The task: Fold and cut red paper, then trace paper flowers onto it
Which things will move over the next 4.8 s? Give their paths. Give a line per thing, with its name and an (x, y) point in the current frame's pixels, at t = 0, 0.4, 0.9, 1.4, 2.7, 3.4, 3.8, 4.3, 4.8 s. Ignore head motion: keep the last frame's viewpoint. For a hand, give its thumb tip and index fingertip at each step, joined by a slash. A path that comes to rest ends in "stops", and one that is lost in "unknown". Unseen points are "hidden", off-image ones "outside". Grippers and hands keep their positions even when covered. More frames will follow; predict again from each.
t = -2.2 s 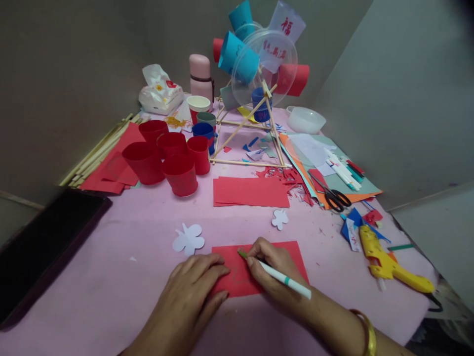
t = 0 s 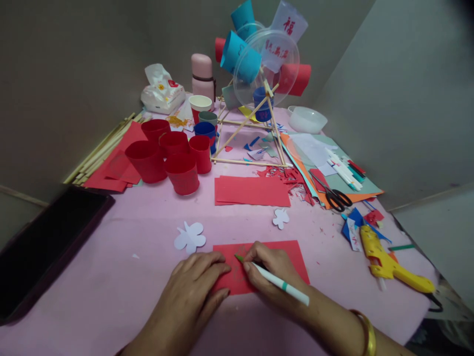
white marker with green tip: (272, 279) (271, 281) (271, 282) (271, 283) (277, 283) (290, 271) (311, 243) (320, 237) (303, 248)
red paper rectangle: (255, 268) (255, 268) (255, 268) (255, 268) (255, 268) (255, 268) (255, 268) (264, 269) (267, 278)
left hand: (223, 287)/(231, 270) (224, 287)/(232, 271) (224, 286)/(232, 272) (224, 287)/(231, 271) (223, 287)/(231, 271) (224, 287)/(231, 271) (224, 288)/(229, 268) (224, 277)/(226, 249) (239, 258)/(231, 256)
right hand: (249, 265)/(245, 271) (247, 267)/(244, 273) (245, 268)/(242, 274) (245, 271)/(243, 276) (252, 274)/(250, 281) (260, 260)/(264, 268) (284, 225)/(288, 233) (302, 215)/(292, 219) (281, 239)/(280, 226)

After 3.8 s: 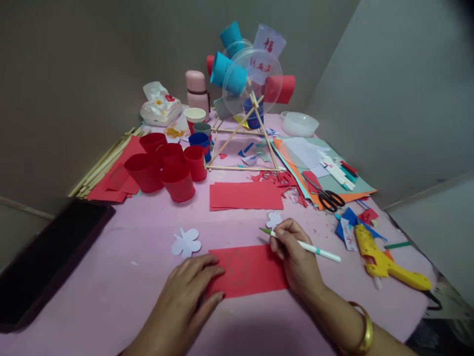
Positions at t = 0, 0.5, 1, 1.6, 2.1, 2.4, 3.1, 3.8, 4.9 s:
white marker with green tip: (301, 244) (309, 238) (293, 249) (329, 230) (322, 234) (325, 231) (311, 236) (300, 229) (286, 259)
red paper rectangle: (246, 270) (255, 271) (253, 275) (265, 230) (257, 238) (252, 256) stops
larger white paper flower cutout: (186, 242) (186, 242) (186, 242) (186, 242) (184, 243) (183, 244) (181, 245) hidden (195, 223)
smaller white paper flower cutout: (274, 221) (274, 221) (274, 221) (274, 221) (274, 221) (274, 221) (274, 221) (274, 221) (267, 252)
left hand: (220, 291)/(224, 272) (219, 281)/(221, 254) (230, 261)/(223, 259) (221, 209)/(222, 213) (214, 222)/(215, 226) (219, 235)/(217, 238) (188, 248)/(181, 242) unknown
right hand: (276, 228)/(280, 235) (290, 217)/(283, 222) (272, 241)/(270, 229) (305, 209)/(306, 209) (299, 217)/(299, 219) (304, 217)/(305, 219) (297, 221)/(294, 223) (288, 219)/(287, 215) (277, 250)/(271, 244)

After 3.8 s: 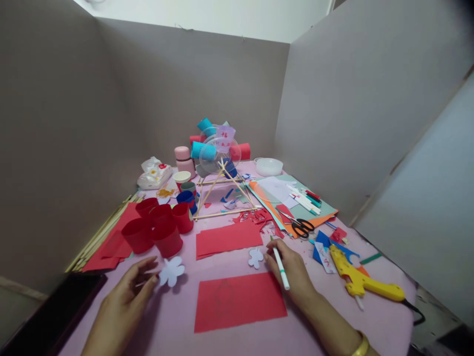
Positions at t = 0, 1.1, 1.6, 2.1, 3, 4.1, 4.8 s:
white marker with green tip: (280, 263) (274, 298) (282, 297) (269, 307) (283, 309) (283, 313) (278, 321)
smaller white paper flower cutout: (256, 257) (254, 295) (252, 291) (250, 287) (255, 294) (255, 292) (253, 290)
right hand: (268, 255)/(267, 251) (264, 290)/(257, 285) (266, 284)/(261, 286) (263, 300)/(255, 301) (265, 298)/(260, 298) (265, 298)/(260, 301) (264, 305)/(256, 307)

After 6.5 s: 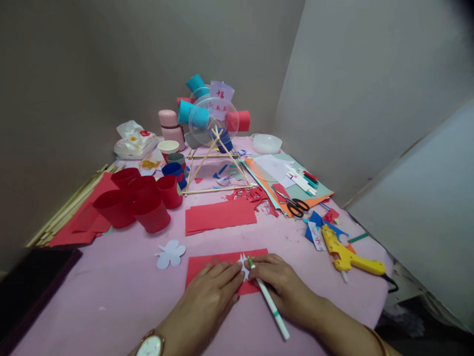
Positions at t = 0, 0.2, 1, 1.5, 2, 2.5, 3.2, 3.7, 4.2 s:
white marker with green tip: (268, 297) (268, 298) (269, 298) (290, 281) (283, 313) (283, 314) (282, 312) (282, 311) (273, 280)
left hand: (235, 291)/(248, 277) (234, 290)/(247, 279) (246, 272)/(248, 269) stops
right hand: (259, 283)/(247, 285) (259, 283)/(247, 285) (259, 280)/(247, 284) (269, 269)/(265, 271) (260, 295)/(256, 303) (261, 296)/(255, 302) (259, 297)/(254, 300) (263, 297)/(256, 301) (255, 271)/(250, 276)

